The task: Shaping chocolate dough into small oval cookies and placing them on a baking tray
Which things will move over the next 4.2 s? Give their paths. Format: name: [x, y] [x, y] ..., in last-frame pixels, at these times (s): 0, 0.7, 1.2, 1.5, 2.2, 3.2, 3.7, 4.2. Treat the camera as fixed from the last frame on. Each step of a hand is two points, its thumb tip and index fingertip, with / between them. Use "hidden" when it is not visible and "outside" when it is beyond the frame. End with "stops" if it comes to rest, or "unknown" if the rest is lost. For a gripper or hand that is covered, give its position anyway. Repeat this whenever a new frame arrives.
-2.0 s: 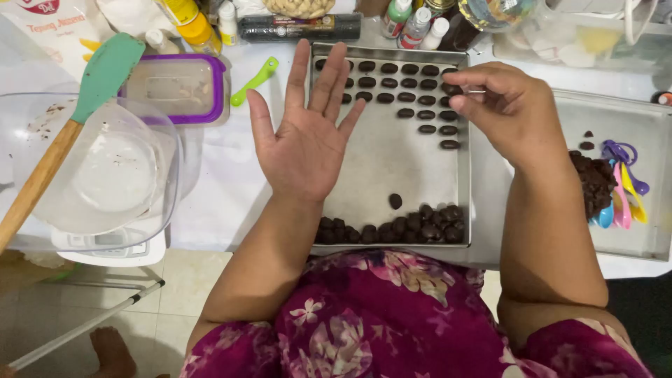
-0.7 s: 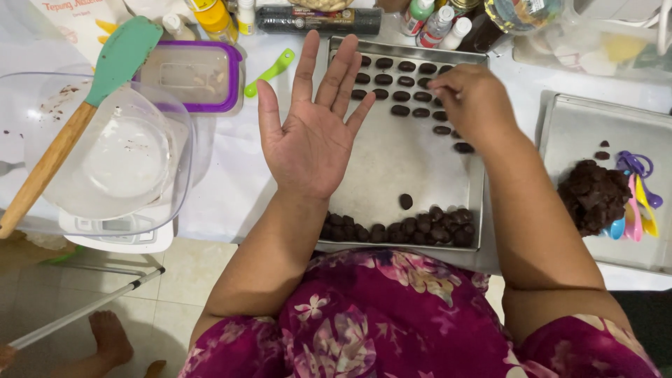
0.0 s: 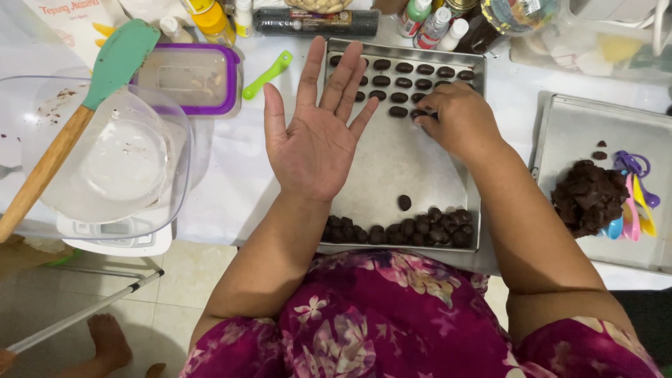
oval chocolate dough piece: [404, 203] [404, 203] [404, 203] [404, 203] [401, 163] hidden hidden hidden
left hand: [267, 86]/[319, 43] [269, 85]/[322, 40] [267, 89]/[319, 43] [265, 89]/[315, 43] [335, 93]/[379, 66] [333, 94]/[405, 68] [279, 85]/[344, 38] [324, 88]/[400, 63]
right hand: [416, 120]/[418, 105] [417, 120]/[419, 105] [399, 119]/[394, 105] [412, 124]/[407, 118] [408, 170]/[402, 133] [367, 186]/[350, 151] [372, 203]/[353, 160] [361, 175]/[356, 130]

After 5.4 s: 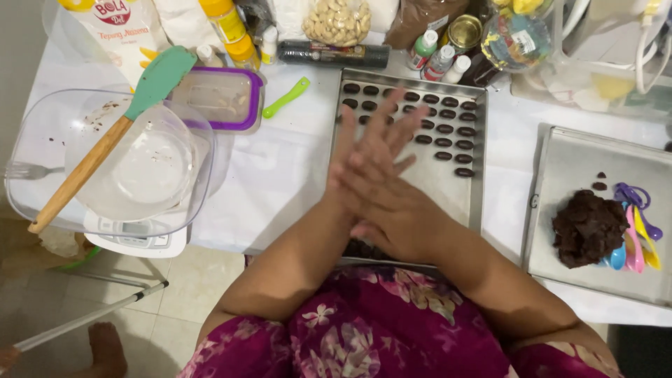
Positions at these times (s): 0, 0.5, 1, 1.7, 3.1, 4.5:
oval chocolate dough piece: hidden hidden hidden hidden [353, 170] [382, 133]
left hand: [336, 108]/[398, 88] [320, 105]/[384, 81] [333, 107]/[395, 89] [329, 103]/[395, 84] [304, 108]/[361, 70] [267, 102]/[313, 59]
right hand: [352, 231]/[336, 188] [380, 187]/[368, 149] [367, 224]/[345, 179] [387, 191]/[378, 147] [358, 176]/[350, 160] [389, 128]/[384, 119]

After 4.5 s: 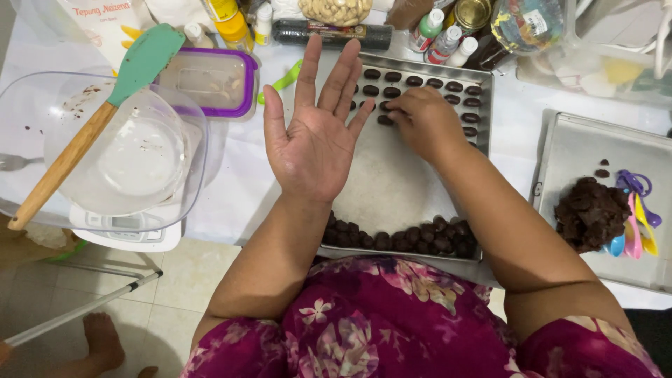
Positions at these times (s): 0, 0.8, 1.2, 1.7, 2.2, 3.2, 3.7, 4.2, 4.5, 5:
oval chocolate dough piece: hidden hidden hidden hidden [422, 204] [403, 168] [385, 132] hidden hidden hidden
left hand: [266, 88]/[315, 40] [292, 80]/[319, 44] [322, 90]/[347, 67] [327, 94]/[350, 72] [335, 94]/[356, 72] [361, 102]/[406, 85] [332, 76]/[396, 47] [334, 80]/[389, 54] [320, 77]/[377, 46] [331, 75]/[399, 52]
right hand: [391, 114]/[386, 105] [432, 134]/[418, 127] [411, 236]/[391, 222] [414, 248]/[397, 233] [423, 201]/[414, 196] [400, 181]/[397, 149] [389, 159]/[381, 111] [372, 178]/[353, 146] [361, 172]/[359, 150] [371, 151]/[363, 114]

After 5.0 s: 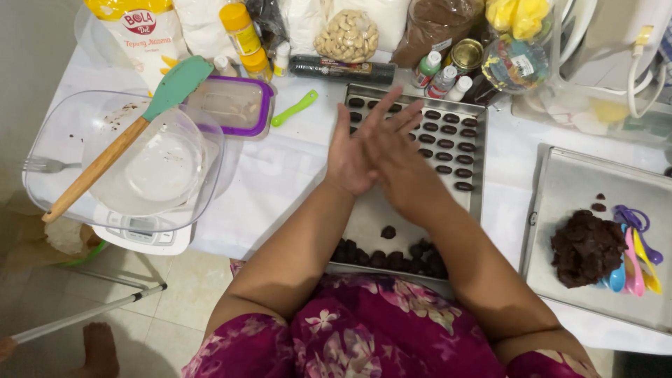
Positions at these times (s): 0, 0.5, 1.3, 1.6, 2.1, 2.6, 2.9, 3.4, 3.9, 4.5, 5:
oval chocolate dough piece: hidden hidden hidden hidden [373, 142] hidden hidden hidden hidden hidden [354, 153]
left hand: [334, 103]/[396, 86] [317, 104]/[375, 79] [341, 105]/[403, 92] [333, 101]/[392, 89] [324, 104]/[384, 85] [332, 105]/[389, 90] [324, 103]/[381, 85] stops
right hand: [368, 172]/[362, 139] [363, 189]/[349, 159] [357, 190]/[345, 155] [352, 201]/[338, 169] [381, 166]/[378, 130] [356, 201]/[342, 166] [356, 199]/[344, 167] [367, 179]/[360, 146] [370, 176]/[366, 137] [356, 190]/[349, 156] [380, 157]/[377, 133]

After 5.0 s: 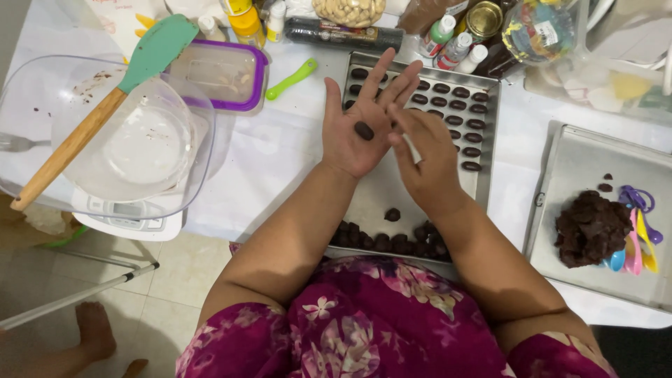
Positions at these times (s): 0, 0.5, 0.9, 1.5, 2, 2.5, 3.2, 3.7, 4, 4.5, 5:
oval chocolate dough piece: [363, 130] [446, 110] [469, 150] [454, 157] stops
round chocolate dough lump: [392, 214] [392, 214] [392, 214] [392, 214] [392, 214] [392, 212] [388, 161] [385, 114] [382, 116] stops
left hand: [327, 75]/[391, 51] [333, 78]/[394, 53] [331, 77]/[389, 51] [332, 75]/[389, 50] [334, 75]/[390, 51] [337, 74]/[392, 52] [342, 75]/[402, 58] [320, 75]/[385, 46] [337, 75]/[397, 52] [339, 76]/[398, 55] [328, 76]/[397, 48]
right hand: [394, 135]/[391, 108] [441, 123]/[443, 97] [462, 159]/[462, 144] [452, 164]/[451, 150] [454, 164]/[451, 154] [412, 225]/[384, 213] [351, 180]/[342, 144] [391, 142]/[392, 100] [382, 143]/[385, 100] [364, 177]/[353, 135] [386, 149]/[384, 106]

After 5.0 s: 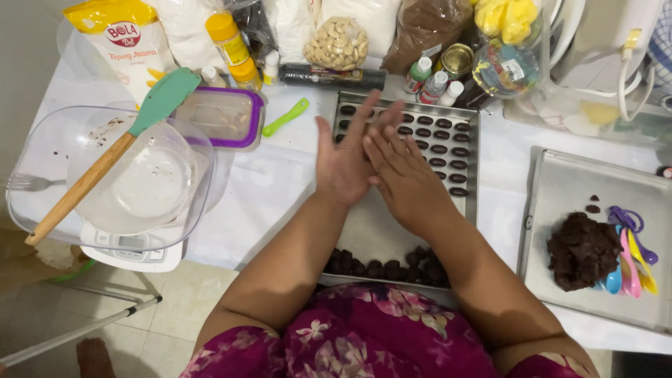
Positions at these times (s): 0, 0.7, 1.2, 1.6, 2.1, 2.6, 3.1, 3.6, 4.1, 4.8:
left hand: [314, 116]/[376, 90] [311, 116]/[369, 89] [332, 117]/[389, 99] [331, 118]/[398, 104] [311, 116]/[369, 90] [323, 120]/[386, 97] [311, 118]/[364, 90] [318, 115]/[379, 94] stops
right hand: [371, 180]/[366, 141] [373, 181]/[368, 146] [349, 207]/[336, 171] [359, 187]/[355, 148] [361, 200]/[352, 171] [365, 182]/[363, 142] [360, 200]/[351, 161] [364, 182]/[364, 141] [360, 192]/[357, 149] [353, 204]/[350, 162]

